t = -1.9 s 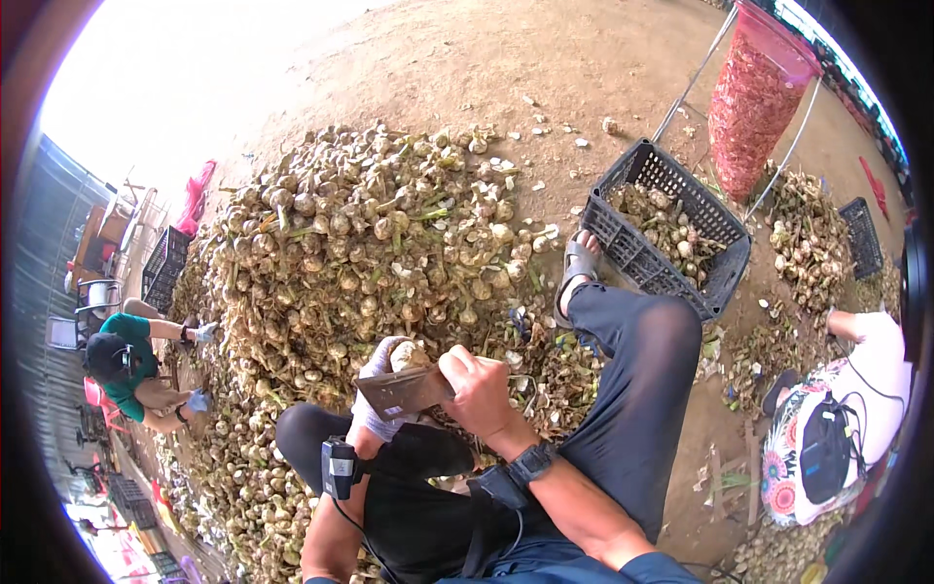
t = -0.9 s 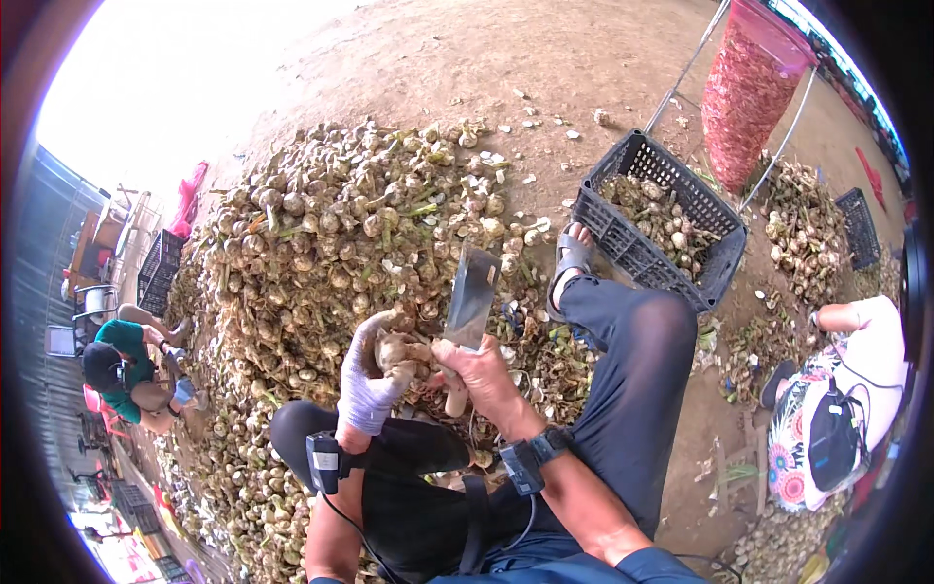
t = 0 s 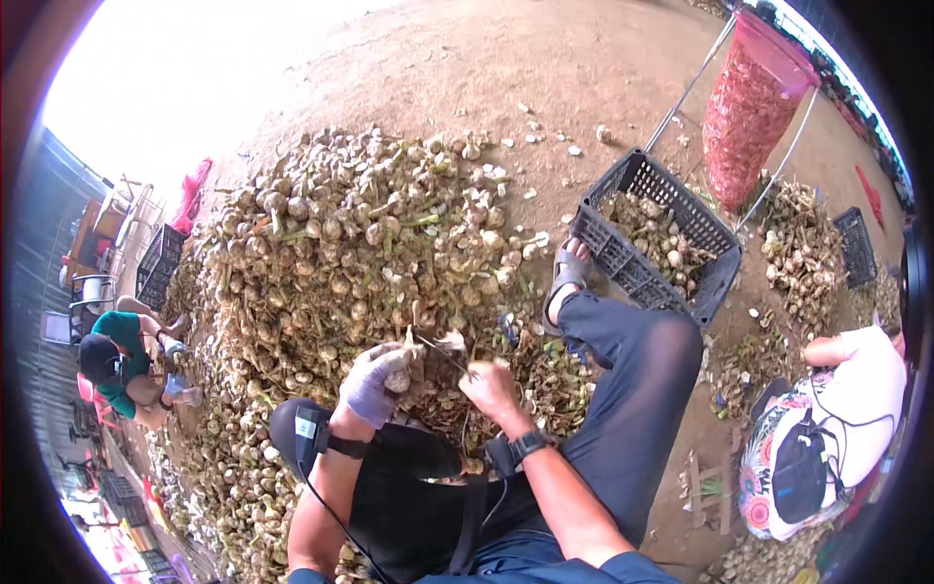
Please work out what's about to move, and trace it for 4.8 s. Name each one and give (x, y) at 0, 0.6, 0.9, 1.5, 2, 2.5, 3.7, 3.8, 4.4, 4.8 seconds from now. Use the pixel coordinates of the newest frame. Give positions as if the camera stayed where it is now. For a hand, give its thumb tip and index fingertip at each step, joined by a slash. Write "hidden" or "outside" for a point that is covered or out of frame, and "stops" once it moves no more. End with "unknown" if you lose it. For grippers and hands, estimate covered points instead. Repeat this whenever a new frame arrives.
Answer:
cleaver with wooden handle: (444, 356) (463, 337) (466, 342) (482, 343) (443, 335) (379, 393) (468, 313) (469, 310) (439, 366) (459, 351)
garlic bulb: hidden hidden hidden hidden (292, 339) (376, 363) (375, 350) (377, 359) (338, 360) hidden
left hand: (403, 356)/(412, 351) (226, 513)/(216, 510) (305, 460)/(295, 442) (352, 416)/(348, 395) (297, 351)/(297, 333) (399, 388)/(378, 346) (388, 357)/(378, 322) (389, 361)/(378, 329) (340, 351)/(331, 332) (218, 508)/(223, 491)
right hand: (462, 377)/(468, 378) (455, 363)/(458, 374) (458, 368)/(458, 378) (460, 371)/(460, 382) (430, 366)/(438, 377) (407, 390)/(419, 382) (433, 348)/(431, 350) (436, 348)/(434, 352) (440, 392)/(447, 398) (444, 378)/(449, 400)

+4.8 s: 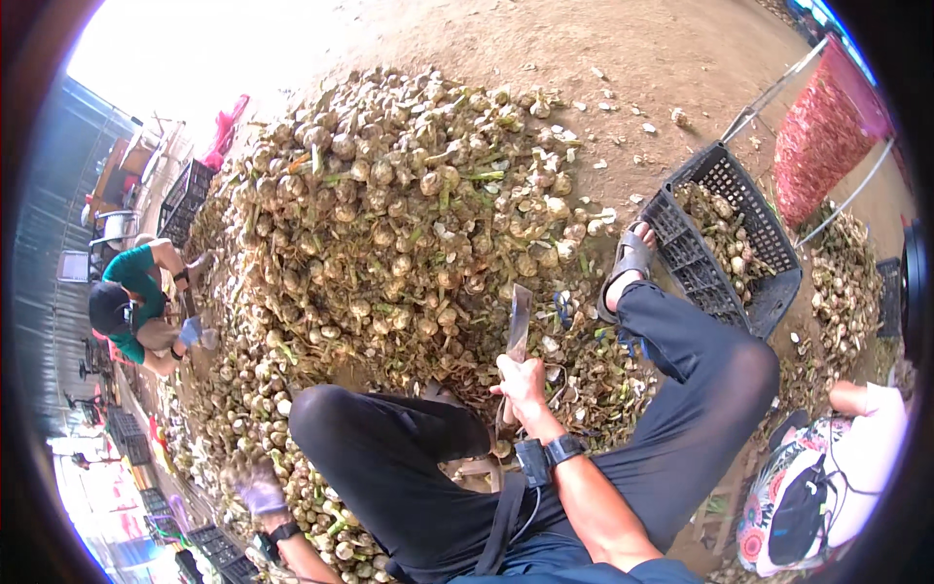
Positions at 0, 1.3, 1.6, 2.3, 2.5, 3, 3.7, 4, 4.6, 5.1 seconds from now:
cleaver with wooden handle: (518, 327) (488, 313) (444, 365) (464, 354) (568, 322) (555, 294) (510, 342) (535, 318) (552, 326) (540, 325)
garlic bulb: hidden (373, 292) (439, 330) (458, 323) (466, 344) (440, 322) (364, 343) (213, 479) hidden hidden
left hand: (227, 468)/(235, 448) (393, 326)/(388, 276) (464, 376)/(441, 314) (478, 358)/(455, 308) (494, 363)/(469, 314) (474, 339)/(450, 289) (360, 330)/(362, 317) (204, 485)/(208, 455) (426, 349)/(419, 334) (520, 374)/(523, 377)
right hand: (497, 354)/(498, 379) (499, 336)/(514, 342) (479, 379)/(496, 363) (493, 351)/(503, 345) (548, 330)/(547, 337) (514, 319)/(503, 324) (502, 361)/(507, 371) (510, 345)/(513, 369) (524, 353)/(528, 376) (527, 341)/(530, 366)

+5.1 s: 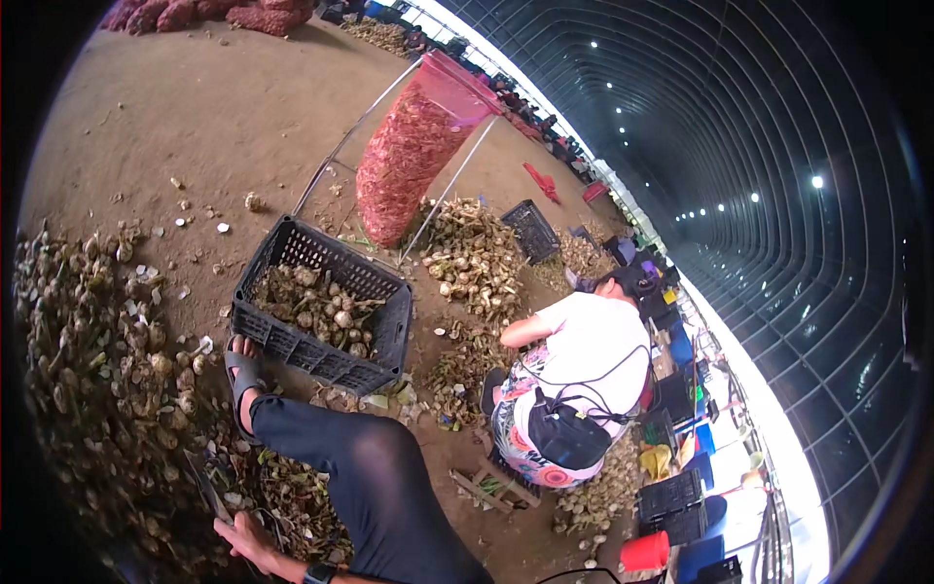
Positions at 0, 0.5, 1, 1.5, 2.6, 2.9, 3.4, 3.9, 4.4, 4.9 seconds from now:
cleaver with wooden handle: (209, 491) (195, 526) (180, 580) outside (201, 482) (207, 480) (197, 465) outside outside (209, 474)
garlic bulb: hidden hidden (129, 513) (158, 567) hidden hidden hidden hidden hidden hidden
garlic bulb: hidden hidden hidden hidden hidden hidden hidden hidden (167, 576) outside
left hand: (234, 541)/(239, 540) (166, 506)/(156, 485) unknown
right hand: (211, 512)/(233, 530) (190, 498)/(201, 496) (208, 555)/(205, 549) outside/(199, 570) (208, 526)/(215, 538) (212, 527)/(217, 532) (200, 495)/(213, 507) outside outside/(203, 577) (215, 504)/(219, 511)

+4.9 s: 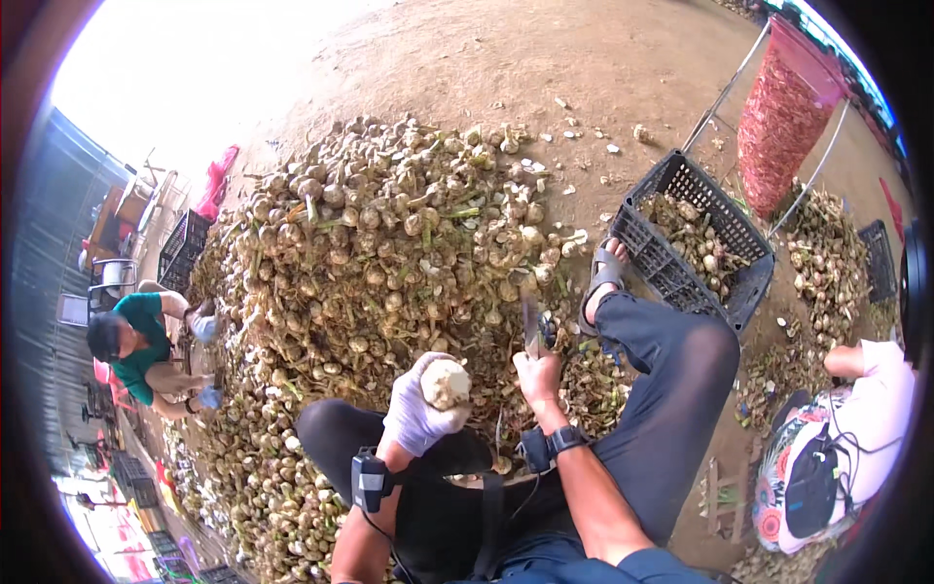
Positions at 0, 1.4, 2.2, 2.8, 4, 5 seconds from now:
cleaver with wooden handle: (531, 327) (473, 362) (492, 345) (502, 348) (421, 383) (511, 309)
garlic bulb: hidden hidden hidden (355, 343) (423, 354) (426, 347)
left hand: (470, 403)/(455, 363) (448, 368)/(449, 352) (275, 439)/(275, 428) (366, 343)/(355, 346) (439, 383)/(422, 339) (442, 352)/(426, 320)
right hand: (517, 351)/(516, 358) (487, 367)/(494, 358) (488, 373)/(490, 378) (494, 370)/(497, 382) (452, 377)/(461, 365) (474, 346)/(474, 354)

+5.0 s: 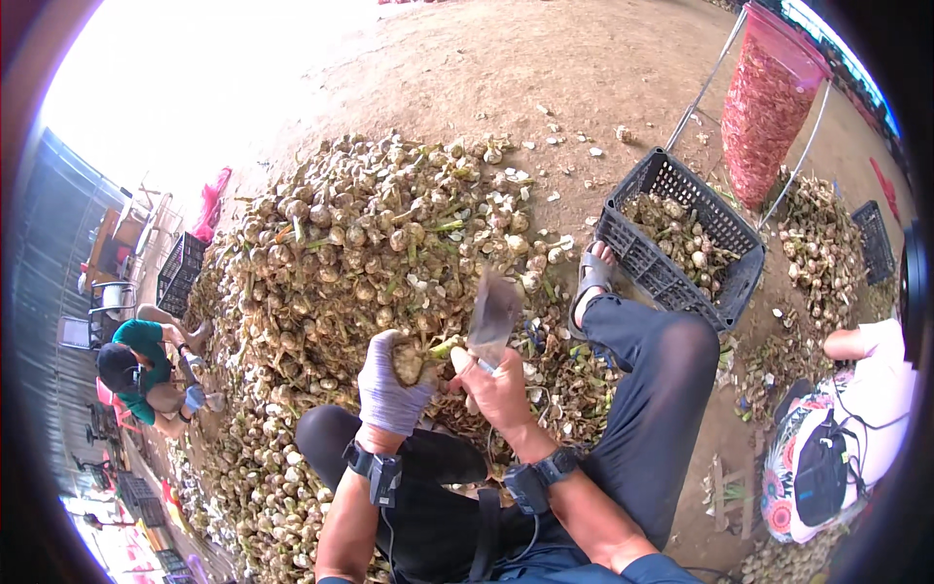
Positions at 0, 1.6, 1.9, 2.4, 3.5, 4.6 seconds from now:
cleaver with wooden handle: (492, 321) (507, 355) (502, 351) (512, 348) (435, 339) (482, 322)
garlic bulb: hidden hidden hidden hidden (412, 337) (422, 357)
left hand: (426, 366)/(408, 337) (430, 397)/(436, 374) (421, 395)/(423, 373) (456, 384)/(461, 364) (423, 363)/(413, 316) (448, 365)/(425, 324)
right hand: (457, 359)/(458, 368) (491, 383)/(495, 402) (482, 378)/(485, 396) (490, 375)/(489, 391) (456, 360)/(467, 360) (473, 354)/(470, 359)

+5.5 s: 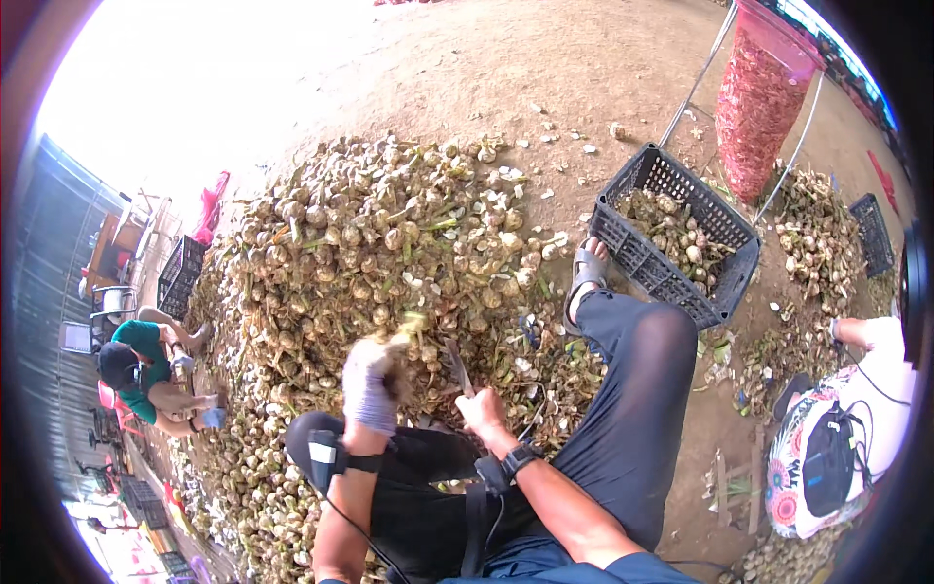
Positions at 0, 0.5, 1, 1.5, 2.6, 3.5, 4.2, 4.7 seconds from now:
cleaver with wooden handle: (460, 369) (491, 350) (509, 352) (477, 326) (490, 318) (463, 342) (510, 334) (508, 345)
garlic bulb: hidden hidden hidden (381, 308) (406, 348) (415, 364) (212, 493) hidden
left hand: (382, 348)/(383, 343) (316, 423)/(303, 405) (427, 369)/(433, 348) (386, 325)/(384, 300) (417, 360)/(406, 325) (419, 344)/(428, 349) (215, 477)/(223, 449) (434, 384)/(437, 364)
right hand: (462, 392)/(466, 402) (481, 375)/(485, 394) (491, 375)/(493, 399) (465, 354)/(471, 369) (471, 346)/(470, 353) (453, 357)/(457, 358) (492, 365)/(495, 381) (494, 373)/(494, 389)

